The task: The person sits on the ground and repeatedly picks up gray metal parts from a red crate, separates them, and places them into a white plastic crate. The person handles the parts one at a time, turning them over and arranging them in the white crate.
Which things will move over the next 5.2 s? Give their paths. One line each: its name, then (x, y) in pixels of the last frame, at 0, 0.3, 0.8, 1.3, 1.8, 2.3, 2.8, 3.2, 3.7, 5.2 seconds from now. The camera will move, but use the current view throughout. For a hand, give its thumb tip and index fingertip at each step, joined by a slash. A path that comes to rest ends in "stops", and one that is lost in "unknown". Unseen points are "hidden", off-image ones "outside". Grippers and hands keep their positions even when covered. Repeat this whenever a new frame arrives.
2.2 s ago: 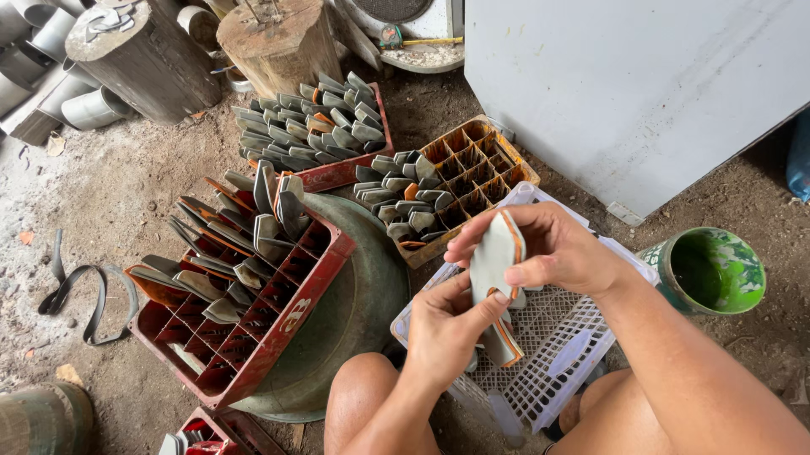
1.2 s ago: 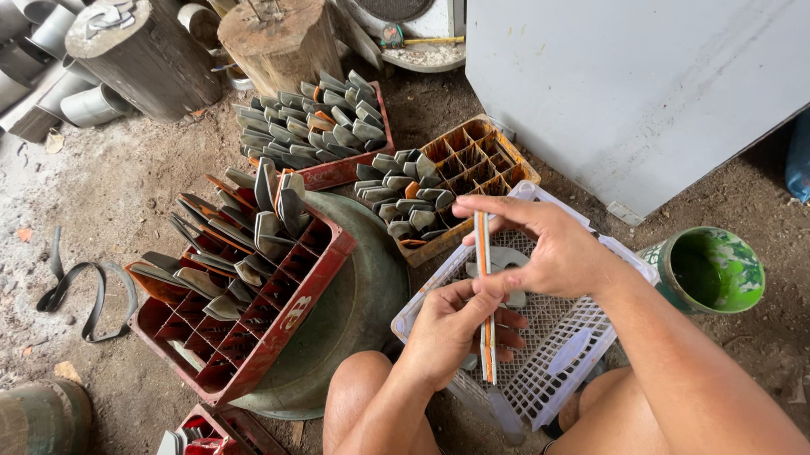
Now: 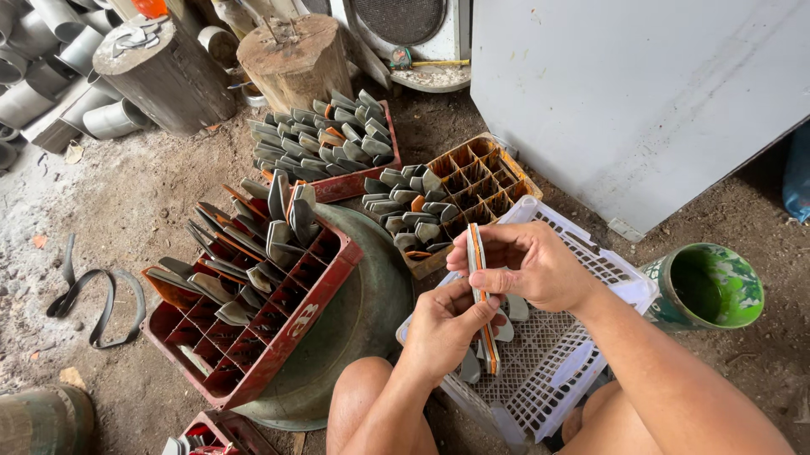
stack of curved gray plates with orange layer: (481, 293) (497, 285) (495, 279) (489, 277) (486, 282) (510, 293) (517, 277) (507, 268) (508, 276) (492, 274)
left hand: (496, 301)/(500, 289) (449, 278)/(497, 293) (447, 274)/(502, 322) (440, 271)/(496, 310) (456, 276)/(490, 308) (469, 281)/(521, 340) (499, 300)/(513, 333) (530, 327)/(488, 294) (502, 321)/(492, 288) (502, 301)/(507, 284)
right hand: (475, 279)/(459, 248) (519, 257)/(481, 232) (535, 176)/(503, 223) (526, 174)/(508, 219) (508, 184)/(510, 224) (540, 184)/(530, 241) (517, 185)/(519, 240) (530, 169)/(499, 225) (484, 186)/(498, 234) (494, 272)/(463, 219)

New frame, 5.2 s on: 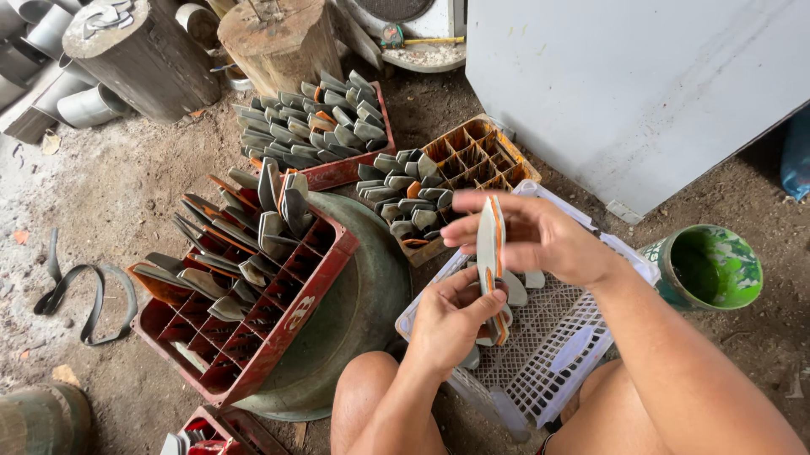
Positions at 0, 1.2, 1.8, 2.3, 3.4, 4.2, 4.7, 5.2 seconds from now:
stack of curved gray plates with orange layer: (491, 263) (481, 273) (495, 283) (496, 284) (509, 271) (532, 335) (519, 323) (474, 311)
left hand: (501, 290)/(505, 271) (441, 250)/(487, 299) (493, 267)/(499, 302) (482, 267)/(494, 305) (462, 264)/(449, 261) (438, 288)/(416, 292) (445, 288)/(421, 288) (449, 288)/(424, 284)
right hand: (494, 262)/(462, 206) (510, 176)/(516, 218) (535, 168)/(501, 239) (539, 154)/(508, 232) (502, 290)/(495, 257) (520, 320)/(520, 304) (507, 307)/(515, 292) (482, 321)/(488, 304)

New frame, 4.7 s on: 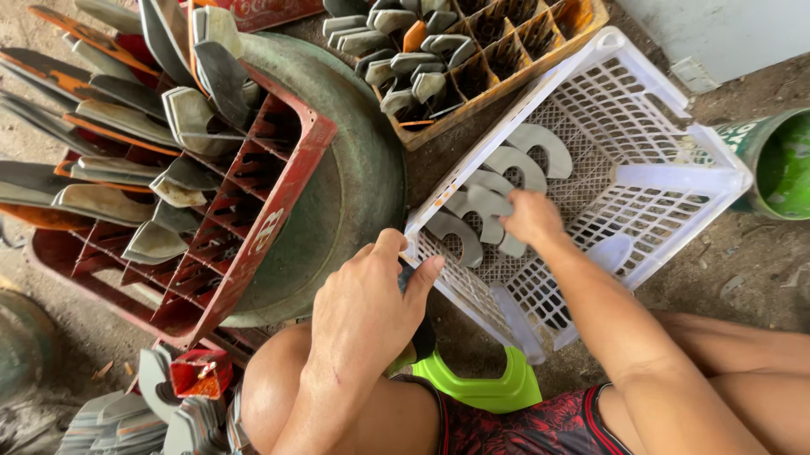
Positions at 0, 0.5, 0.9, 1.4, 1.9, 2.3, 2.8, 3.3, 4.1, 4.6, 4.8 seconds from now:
stack of curved gray plates with orange layer: (511, 240) (460, 227) (448, 226) (445, 228) (447, 228) (447, 228) (461, 225) hidden hidden hidden hidden
stack of curved gray plates: hidden hidden hidden hidden hidden hidden hidden (95, 284) (151, 264) (151, 265) (145, 264)
stained curved gray plate: hidden hidden hidden hidden hidden hidden hidden (114, 258) (126, 269) (118, 272) (131, 252)
left hand: (436, 261)/(399, 251) (443, 264)/(403, 248) (442, 266)/(399, 253) (439, 266)/(397, 262) (437, 267)/(397, 261) (440, 267)/(398, 263) (444, 268)/(404, 255) (131, 339)/(115, 319) (168, 279)/(114, 246) (176, 274)/(122, 249) (165, 277)/(117, 251)
right hand: (499, 222)/(510, 203) (469, 239)/(478, 218) (459, 240)/(466, 220) (455, 240)/(463, 216) (458, 244)/(467, 224) (459, 241)/(466, 223) (462, 243)/(477, 219) (499, 241)/(522, 235) (167, 267)/(134, 245) (172, 272)/(116, 245) (177, 252)/(139, 224)

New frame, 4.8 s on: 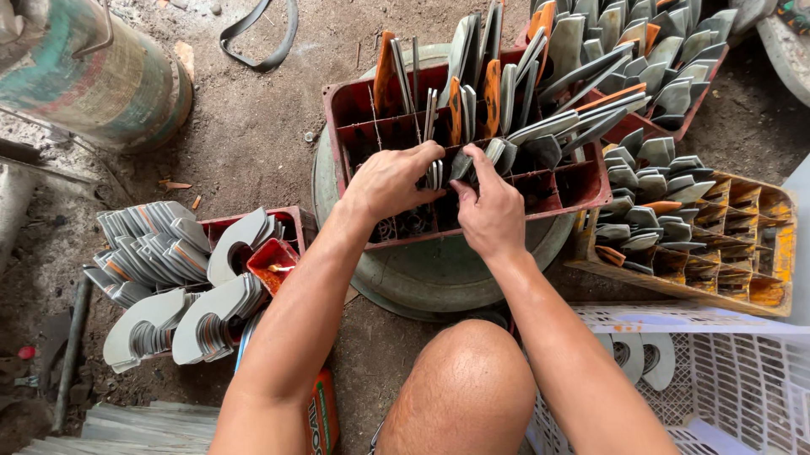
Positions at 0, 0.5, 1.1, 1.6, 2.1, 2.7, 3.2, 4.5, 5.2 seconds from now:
stack of curved gray plates: (434, 174) (435, 187) (637, 223) outside outside outside outside outside outside
stained curved gray plate: (461, 166) (484, 154) (742, 324) outside outside outside outside outside outside
left hand: (438, 194)/(437, 153) (434, 193)/(452, 155) (675, 269)/(675, 156) outside outside outside outside outside outside/(783, 416)
right hand: (462, 188)/(467, 151) (476, 187)/(501, 157) (749, 340)/(806, 246) outside outside outside outside outside outside

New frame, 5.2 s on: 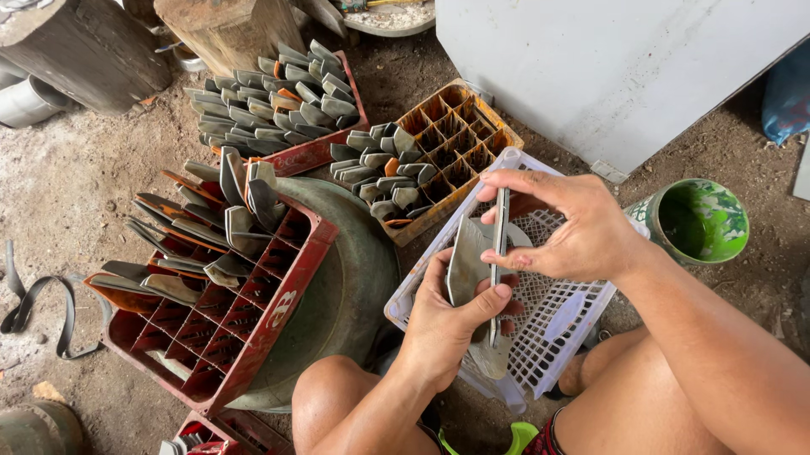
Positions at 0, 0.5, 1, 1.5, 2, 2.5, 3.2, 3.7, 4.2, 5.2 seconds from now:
stack of curved gray plates: (497, 259) (502, 260) (499, 259) (505, 236) (506, 225) (559, 228) (481, 230) (478, 251) (478, 255) (486, 264)
stained curved gray plate: (468, 278) (469, 276) (470, 280) (458, 269) (444, 259) (424, 253) hidden hidden hidden hidden
left hand: (501, 286)/(479, 255) (502, 288)/(477, 256) (497, 289)/(476, 262) (495, 287)/(469, 241) (480, 288)/(457, 240) (392, 245)/(423, 253) (496, 280)/(478, 244) (488, 291)/(476, 254) (483, 285)/(468, 251) (491, 281)/(502, 280)
right hand: (495, 261)/(482, 179) (498, 259)/(492, 180) (495, 256)/(483, 186) (520, 253)/(511, 162) (574, 188)/(515, 144) (539, 181)/(534, 170) (499, 244)/(482, 190) (493, 218)/(472, 182) (486, 208)/(468, 192) (479, 262)/(460, 168)

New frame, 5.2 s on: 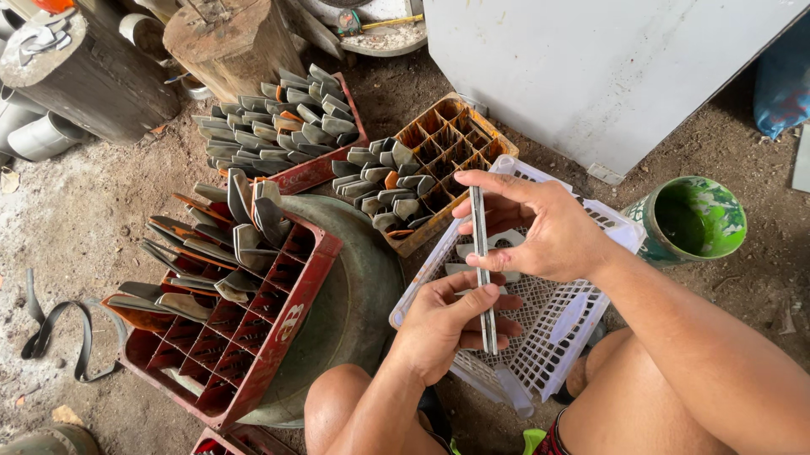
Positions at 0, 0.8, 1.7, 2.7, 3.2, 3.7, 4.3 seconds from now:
stack of curved gray plates: (483, 269) (480, 265) (482, 282) (482, 232) (484, 241) (493, 246) (501, 253)
left hand: (489, 286)/(501, 285) (492, 288)/(501, 286) (473, 250)/(497, 291) (424, 224)/(478, 262) (435, 226)/(483, 260) (475, 239)/(494, 275) (465, 225)/(502, 262)
right hand: (476, 267)/(455, 178) (468, 222)/(458, 211) (465, 241)/(465, 238) (540, 110)/(498, 181) (540, 100)/(508, 189) (522, 129)/(499, 207) (549, 110)/(521, 191)

